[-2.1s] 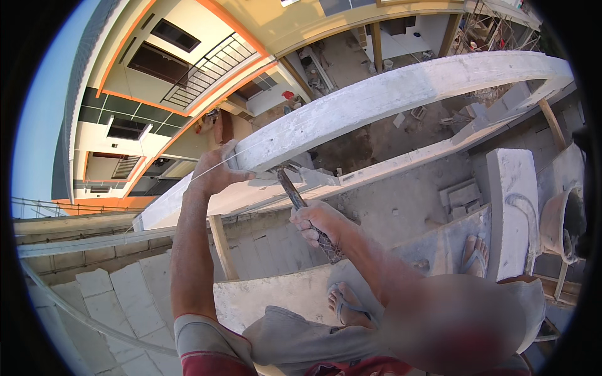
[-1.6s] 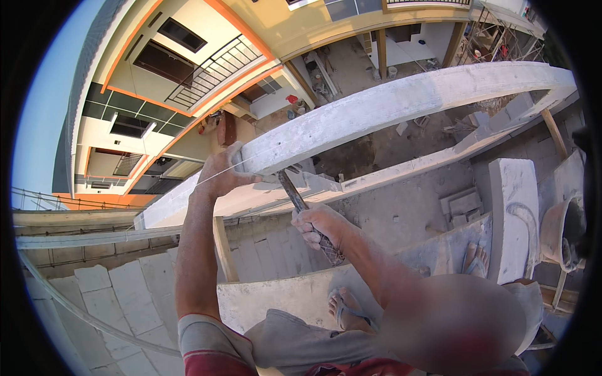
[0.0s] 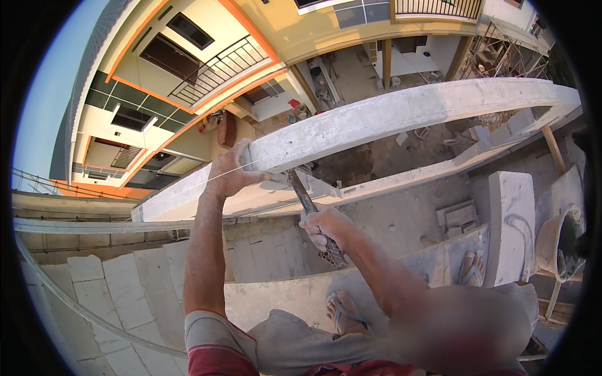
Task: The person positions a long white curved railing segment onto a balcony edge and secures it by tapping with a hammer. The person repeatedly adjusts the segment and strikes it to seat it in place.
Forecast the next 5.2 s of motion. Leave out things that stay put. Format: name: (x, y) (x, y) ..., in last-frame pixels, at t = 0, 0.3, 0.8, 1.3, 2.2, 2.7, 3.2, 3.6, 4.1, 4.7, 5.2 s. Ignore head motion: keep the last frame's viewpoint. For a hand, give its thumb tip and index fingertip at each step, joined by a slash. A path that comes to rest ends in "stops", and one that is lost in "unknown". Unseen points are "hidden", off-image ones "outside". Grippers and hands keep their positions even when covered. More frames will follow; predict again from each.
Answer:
claw hammer with dark handle: (308, 205) (310, 205) (353, 212) (358, 185) (416, 215) (485, 256) (487, 249) (483, 262) stops
bunch of metal nails: hidden hidden hidden hidden hidden hidden (327, 261) (322, 237) (355, 229) (343, 251) (294, 291)
left hand: (265, 179)/(251, 147) (266, 181)/(250, 144) (262, 184)/(249, 144) (258, 185)/(249, 144) (254, 187)/(246, 143) (247, 184)/(230, 153) (320, 249)/(327, 251) (327, 218)/(334, 213) (353, 216)/(363, 211) (341, 233)/(353, 237) (300, 285)/(297, 287)
right hand: (303, 220)/(309, 224) (306, 221)/(311, 222) (350, 231)/(352, 231) (353, 199)/(354, 199) (437, 232)/(437, 233) (476, 281)/(477, 278) (459, 278)/(459, 277) (478, 237)/(480, 234) (364, 232)/(368, 234) (354, 244)/(351, 251) (361, 258)/(366, 257)

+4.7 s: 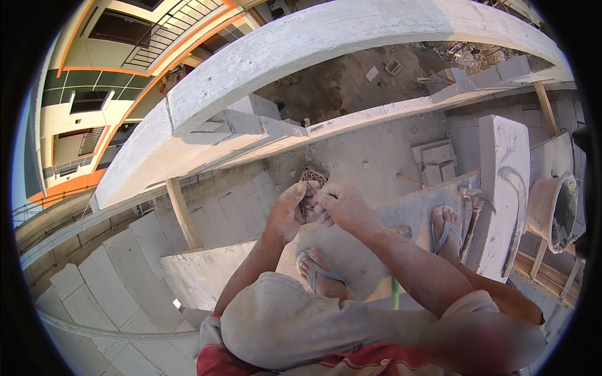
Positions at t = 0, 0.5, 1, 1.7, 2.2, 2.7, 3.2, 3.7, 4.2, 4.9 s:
claw hammer with dark handle: (472, 224) (472, 224) (472, 224) (472, 224) (471, 206) (468, 196) hidden hidden hidden (309, 145)
bunch of metal nails: (305, 207) (262, 252) (254, 264) (247, 263) stops
left hand: (301, 185)/(317, 187) (266, 246)/(264, 247) (258, 260)/(255, 256) (184, 53)/(186, 54) (205, 87)/(210, 82) (201, 104)/(212, 100) (202, 100)/(212, 99) (202, 101)/(212, 100) (202, 101)/(211, 101) (208, 99)/(216, 99)
right hand: (319, 197)/(316, 206) (329, 210)/(336, 208) (321, 195)/(328, 192) (419, 166)/(420, 169) (456, 221)/(461, 212) (407, 237)/(410, 230) (347, 258)/(347, 253) (347, 257)/(346, 253) (389, 237)/(388, 235) (294, 166)/(296, 179)

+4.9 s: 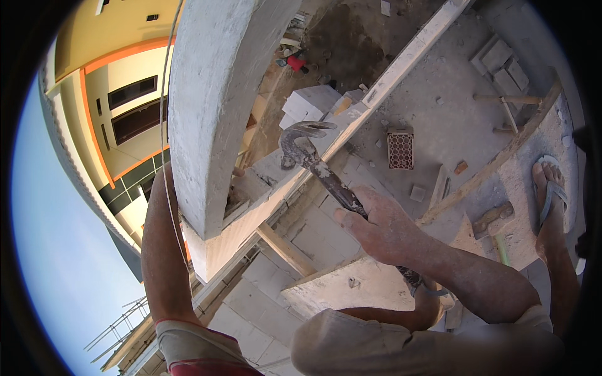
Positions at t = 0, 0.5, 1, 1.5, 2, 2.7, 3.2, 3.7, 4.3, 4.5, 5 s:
claw hammer with dark handle: (339, 191) (284, 194) (286, 206) (306, 196) (327, 199) (293, 211) (294, 207) (283, 221) (292, 201) (283, 230) (284, 223)
left hand: (224, 177)/(235, 165) (224, 173)/(234, 161) (224, 168)/(234, 156) (201, 163)/(207, 148) (236, 302)/(188, 267) (233, 223)/(181, 200) (234, 222)/(183, 199) (235, 220)/(186, 198) (230, 218)/(182, 198) stops
right hand: (339, 214)/(353, 218) (278, 208)/(287, 225) (281, 213)/(291, 226) (305, 203)/(313, 223) (331, 195)/(342, 212) (290, 203)/(299, 230) (292, 198)/(299, 224) (282, 211)/(295, 233) (287, 195)/(291, 221) (275, 210)/(290, 232) (277, 215)/(288, 227)

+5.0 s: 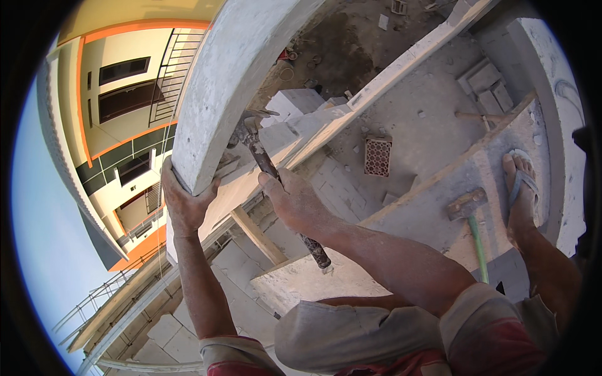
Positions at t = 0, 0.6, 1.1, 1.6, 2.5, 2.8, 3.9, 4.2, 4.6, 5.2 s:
claw hammer with dark handle: (273, 179) (281, 157) (272, 177) (270, 179) (300, 165) (347, 146) (566, 173) (539, 181) (539, 181) hidden
left hand: (215, 181)/(171, 156) (214, 180)/(171, 154) (214, 180)/(171, 153) (216, 183)/(174, 155) (214, 190)/(170, 161) (214, 192)/(168, 161) (223, 186)/(176, 149) (214, 201)/(165, 191) (321, 273)/(314, 271) (338, 269)/(335, 267)
right hand: (265, 175)/(273, 191) (262, 169)/(267, 184) (261, 177)/(269, 194) (260, 182)/(271, 196) (295, 171)/(307, 182) (344, 155)/(353, 161) (565, 194)/(572, 191) (546, 192)/(554, 187) (558, 168)/(564, 161) (564, 158)/(569, 152)

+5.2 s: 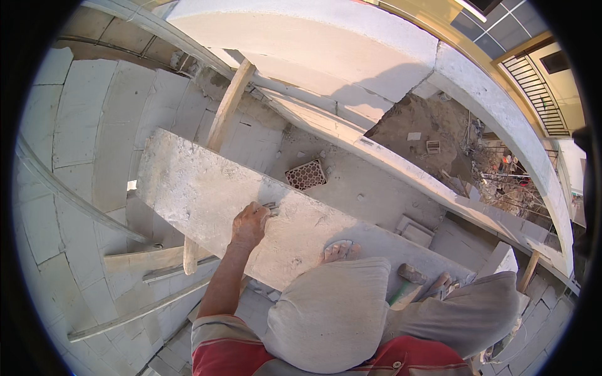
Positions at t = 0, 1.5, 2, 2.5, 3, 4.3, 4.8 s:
claw hammer with dark handle: hidden (462, 304) (436, 249) (427, 252) (427, 244) (439, 157) (410, 209)
single metal nail: hidden (469, 74) (469, 42) (442, 72) (434, 74) hidden (514, 132)
left hand: (267, 218)/(266, 214) (463, 92)/(451, 81) (476, 43)/(473, 42) (448, 72)/(443, 69) (438, 75)/(434, 71) (438, 42)/(429, 40) (502, 135)/(500, 119)
right hand: (451, 314)/(456, 315) (446, 305)/(450, 303) (432, 271)/(433, 270) (423, 273)/(424, 272) (423, 264)/(422, 264) (429, 168)/(423, 172) (402, 219)/(395, 219)

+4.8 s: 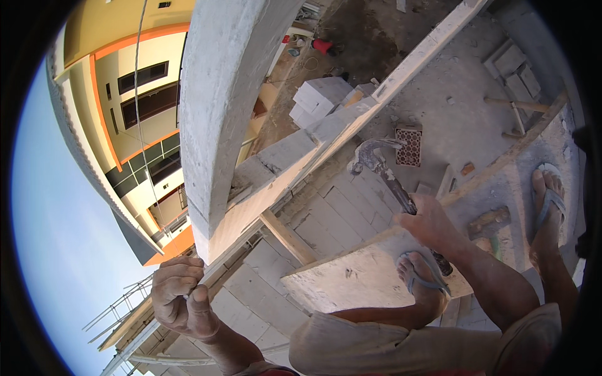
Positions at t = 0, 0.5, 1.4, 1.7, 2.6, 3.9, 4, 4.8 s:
claw hammer with dark handle: (400, 195) (362, 187) (350, 131) (404, 162) (411, 187) (409, 159) (398, 163) (386, 187)
single metal nail: (191, 292) (343, 212) (308, 154) (249, 164) (249, 152) (237, 157) (237, 160) (238, 175)
left hand: (204, 279)/(195, 271) (344, 218)/(338, 213) (286, 153)/(295, 142) (241, 167)/(243, 159) (241, 158)/(245, 150) (237, 155)/(239, 144) (233, 161)/(234, 153) (227, 183)/(230, 170)
right hand: (402, 215)/(405, 212) (354, 208)/(362, 218) (340, 153)/(346, 159) (393, 182)/(399, 185) (407, 204)/(414, 206) (406, 178)/(411, 181) (398, 184)/(403, 187) (383, 209)/(388, 207)

